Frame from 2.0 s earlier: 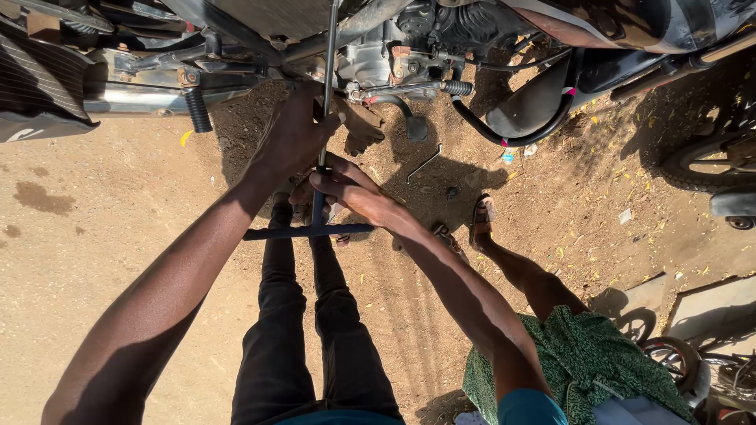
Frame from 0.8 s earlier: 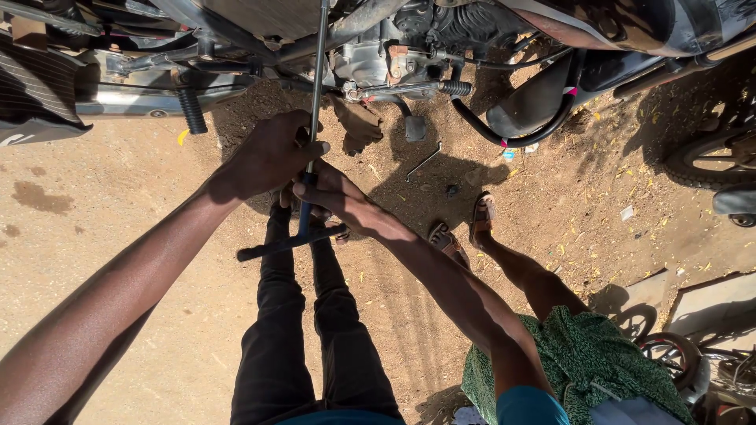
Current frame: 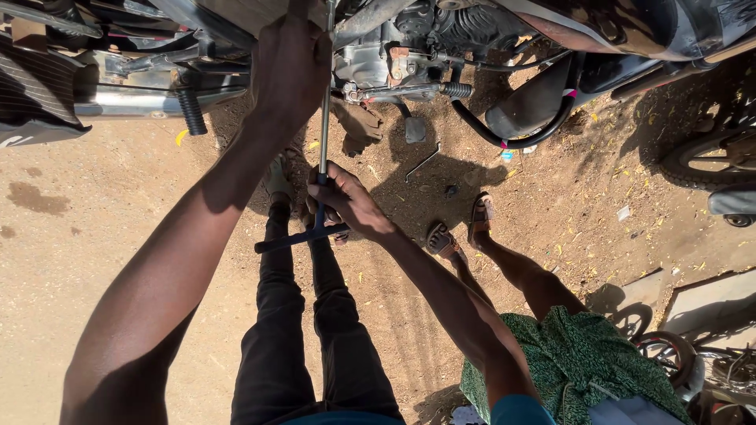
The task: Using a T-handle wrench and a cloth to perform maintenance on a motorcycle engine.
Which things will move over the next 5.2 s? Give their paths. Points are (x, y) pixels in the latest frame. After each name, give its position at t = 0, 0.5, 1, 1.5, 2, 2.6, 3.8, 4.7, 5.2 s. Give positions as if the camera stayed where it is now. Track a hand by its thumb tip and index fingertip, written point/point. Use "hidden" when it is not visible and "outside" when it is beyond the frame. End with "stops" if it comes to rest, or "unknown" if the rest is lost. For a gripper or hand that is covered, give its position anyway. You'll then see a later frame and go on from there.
T-handle wrench with blue grip: (325, 132) (329, 152) (330, 157) (333, 167) (353, 192) (376, 190) (342, 173) (190, 142) (202, 147)
left hand: (326, 34)/outside (330, 0)/(322, 9) (316, 13)/(303, 21) (299, 56)/(295, 58) (237, 75)/(242, 67) outside outside (188, 133)/(187, 108) (198, 125)/(201, 111)
right hand: (310, 189)/(312, 184) (334, 171)/(318, 181) (323, 211)/(327, 210) (342, 225)/(342, 222) (362, 243)/(365, 241) (370, 238)/(372, 239) (329, 238)/(327, 232) (196, 204)/(196, 177) (198, 195)/(205, 180)

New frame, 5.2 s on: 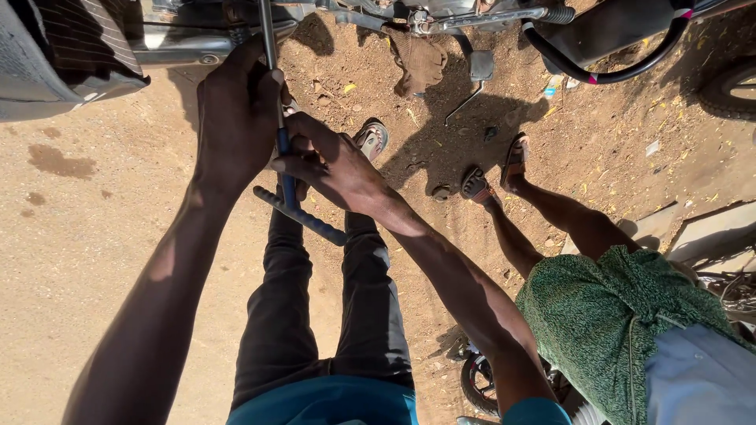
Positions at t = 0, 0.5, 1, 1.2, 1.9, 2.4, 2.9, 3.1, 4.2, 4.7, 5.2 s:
T-handle wrench with blue grip: (278, 104) (282, 107) (279, 97) (280, 95) (281, 96) (263, 91) (259, 93) (265, 94) (251, 26) (250, 41) (251, 36)
left hand: (275, 74)/(276, 55) (281, 72)/(280, 57) (280, 73)/(280, 44) (279, 72)/(275, 28) (283, 67)/(285, 37) (255, 29)/(284, 49) (252, 24)/(275, 55) (260, 24)/(283, 57) (252, 6)/(273, 48) (254, 8)/(274, 48) outside/(272, 44)
right hand: (276, 163)/(278, 144) (284, 162)/(283, 137) (283, 163)/(281, 132) (282, 161)/(280, 128) (284, 155)/(284, 127) (269, 156)/(263, 142) (264, 163)/(242, 178) (267, 158)/(245, 162) (252, 162)/(256, 141) (236, 174)/(254, 140) (254, 165)/(242, 159)

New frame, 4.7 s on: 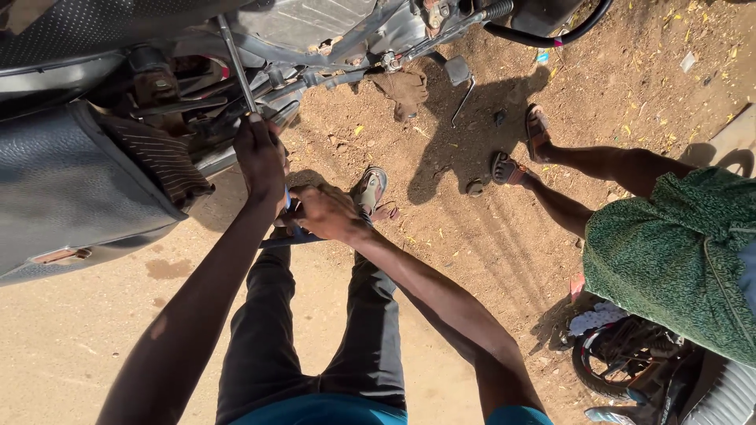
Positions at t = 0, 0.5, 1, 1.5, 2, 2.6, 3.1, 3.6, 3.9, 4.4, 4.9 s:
left hand: (253, 110)/(275, 129) (249, 106)/(273, 127) (262, 90)/(270, 101) (278, 129)/(272, 136) (274, 138)/(271, 141) (262, 123)/(263, 127) (274, 115)/(272, 105) (273, 115)/(265, 105) (270, 108)/(263, 100) (270, 117)/(260, 106) (266, 116)/(260, 105)
right hand: (280, 224)/(288, 196) (289, 214)/(281, 212) (288, 203)/(284, 203) (285, 202)/(282, 193) (266, 208)/(255, 169) (279, 200)/(265, 198) (277, 210)/(276, 203) (274, 213)/(275, 202) (280, 215)/(274, 208) (270, 217)/(275, 206) (277, 199)/(261, 185)

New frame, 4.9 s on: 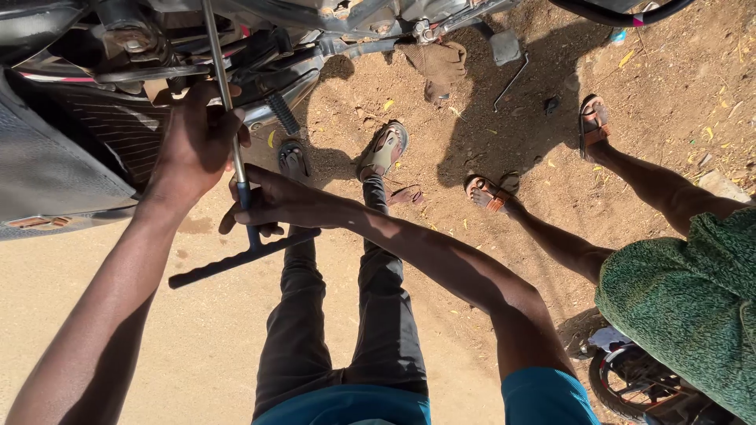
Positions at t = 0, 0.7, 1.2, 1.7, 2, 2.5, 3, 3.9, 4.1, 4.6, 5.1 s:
T-handle wrench with blue grip: (232, 128) (233, 130) (236, 132) (241, 133) (245, 133) (262, 144) (356, 178) (381, 178) (385, 178) (390, 177) (393, 177)
left hand: (240, 116)/(238, 102) (241, 105)/(238, 89) (236, 94)/(235, 81) (233, 89)/(237, 80) (235, 96)/(232, 80) (220, 88)/(210, 64) outside (228, 18)/(221, 20) outside outside outside
right hand: (239, 215)/(226, 196) (245, 233)/(253, 219) (252, 225)/(243, 211) (261, 223)/(259, 213) (269, 221)/(271, 212) (295, 235)/(292, 222) (362, 251)/(364, 243) (370, 249)/(370, 240) (371, 249)/(371, 242) (372, 247)/(374, 239) (376, 248)/(378, 239)

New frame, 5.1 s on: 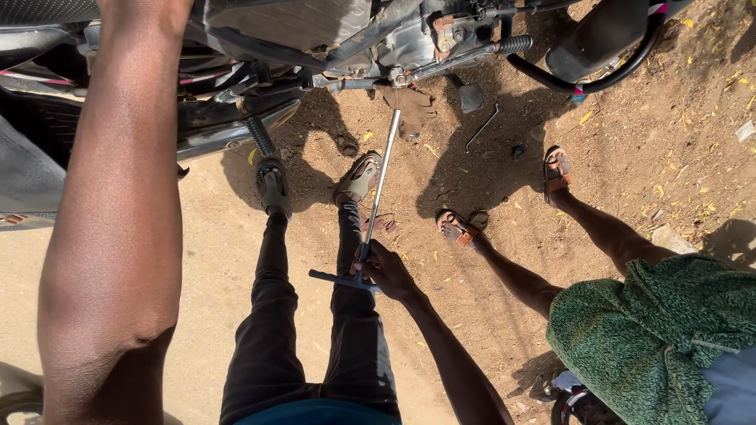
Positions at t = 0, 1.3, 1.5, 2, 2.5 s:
T-handle wrench with blue grip: (378, 198) (339, 256) (282, 310) (286, 317) (280, 231)
left hand: (232, 25)/outside (328, 339)/(314, 302) (292, 338)/(276, 334) (289, 350)/(281, 339) (283, 224)/(272, 219)
right hand: (356, 265)/(358, 257) (317, 308)/(323, 291) (293, 342)/(290, 329) (316, 368)/(303, 344) (407, 177)/(405, 163)

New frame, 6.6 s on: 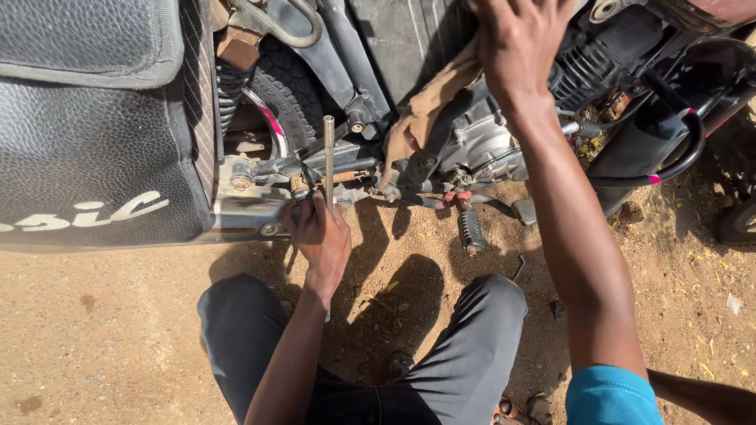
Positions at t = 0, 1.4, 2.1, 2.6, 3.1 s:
T-handle wrench with blue grip: (330, 177) (341, 191) (325, 192) stops
brown cloth rag: (428, 104) (394, 91) (397, 92) (393, 103) (390, 113)
right hand: (486, 3)/outside (393, 36)/outside (399, 50)/(441, 16) unknown

